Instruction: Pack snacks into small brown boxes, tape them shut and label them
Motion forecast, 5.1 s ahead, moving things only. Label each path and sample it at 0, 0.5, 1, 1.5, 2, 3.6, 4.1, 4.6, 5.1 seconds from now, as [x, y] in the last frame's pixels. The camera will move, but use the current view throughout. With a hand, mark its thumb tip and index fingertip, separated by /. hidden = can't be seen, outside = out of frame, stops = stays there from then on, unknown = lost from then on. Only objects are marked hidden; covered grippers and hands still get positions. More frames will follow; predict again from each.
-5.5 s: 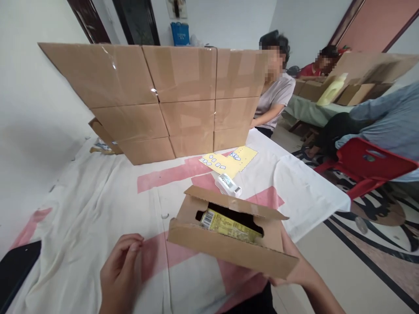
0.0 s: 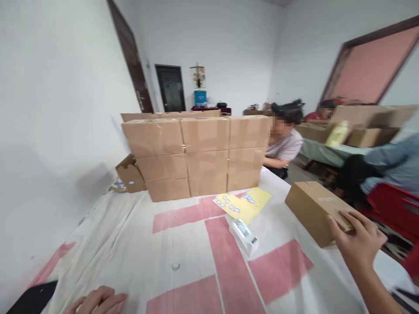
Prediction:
small brown cardboard box: [318, 211] [268, 173] [268, 173] [268, 173] [268, 173] hidden hidden hidden hidden
small brown cardboard box: [131, 174] [131, 174] [133, 169] [92, 202] [143, 293] [164, 290] stops
colorful printed snack bag: [118, 186] [118, 186] [121, 175] [63, 238] hidden hidden hidden hidden hidden
right hand: [333, 216]/[342, 205] [182, 177]/[176, 164] [125, 171]/[127, 165] [107, 193]/[127, 198] [183, 255]/[195, 262] [220, 250]/[218, 238] [246, 234]/[252, 236] [248, 236]/[253, 233] [254, 240]/[255, 245]

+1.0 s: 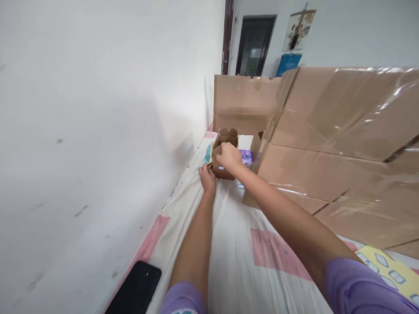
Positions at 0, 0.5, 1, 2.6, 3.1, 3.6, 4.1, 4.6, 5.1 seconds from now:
small brown cardboard box: [225, 155] [227, 231] hidden outside outside stops
colorful printed snack bag: [208, 157] [190, 289] hidden hidden hidden hidden hidden hidden hidden
left hand: [210, 165]/[207, 164] outside/[197, 298] unknown
right hand: [218, 157]/[219, 148] [269, 239]/[294, 259] unknown

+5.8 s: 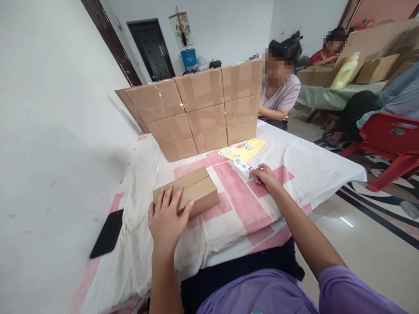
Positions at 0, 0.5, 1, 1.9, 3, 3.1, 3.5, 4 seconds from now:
piece of clear tape: hidden hidden hidden hidden [182, 178] [176, 178] [174, 195] [172, 194]
right hand: [250, 172]/[258, 168] [253, 167]/[261, 164] [251, 170]/[259, 166] [253, 171]/[259, 167] [189, 189]/[186, 181] [186, 188]/[182, 182] [183, 196]/[183, 194] [183, 188]/[176, 184]

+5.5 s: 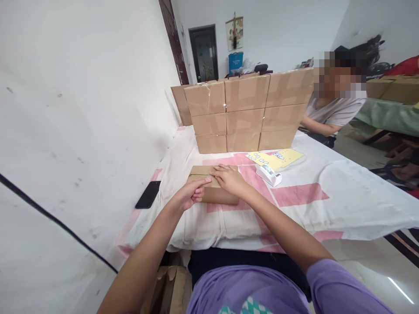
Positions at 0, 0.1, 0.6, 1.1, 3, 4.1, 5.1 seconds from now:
small brown cardboard box: [215, 185] [215, 185] [216, 183] [215, 184] [320, 136] stops
small brown cardboard box: hidden hidden hidden hidden hidden [197, 120] [175, 140]
purple soft pack: hidden hidden hidden hidden [205, 138] [205, 138] [166, 179]
left hand: [212, 179]/[211, 183] [213, 180]/[211, 185] [208, 188]/[212, 178] [209, 191]/[214, 182] [194, 169]/[196, 172] [188, 149]/[183, 146] [171, 166]/[155, 167]
right hand: [216, 176]/[210, 173] [216, 176]/[210, 173] [216, 175]/[210, 173] [222, 177]/[220, 167] [232, 143]/[232, 137] [191, 125]/[193, 124] [182, 147]/[170, 144]

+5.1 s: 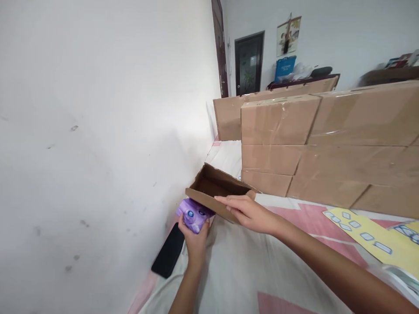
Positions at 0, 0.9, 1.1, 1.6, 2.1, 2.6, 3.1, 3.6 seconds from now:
small brown cardboard box: [219, 192] outside outside outside outside outside outside outside
purple soft pack: [194, 214] [181, 234] [176, 242] [276, 235] [267, 229] [268, 229] [269, 229] [260, 253]
right hand: [230, 208]/[212, 199] outside outside outside outside outside outside outside

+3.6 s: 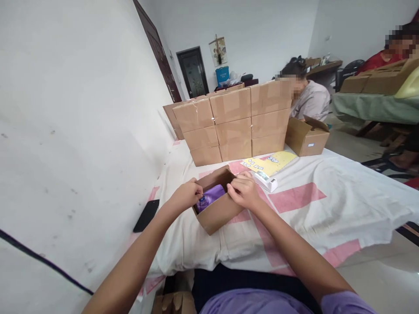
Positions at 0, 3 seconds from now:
purple soft pack: [211, 197] [219, 190]
left hand: [199, 194]/[199, 199] [215, 192]/[217, 192]
right hand: [229, 183]/[237, 194] [233, 185]/[232, 181]

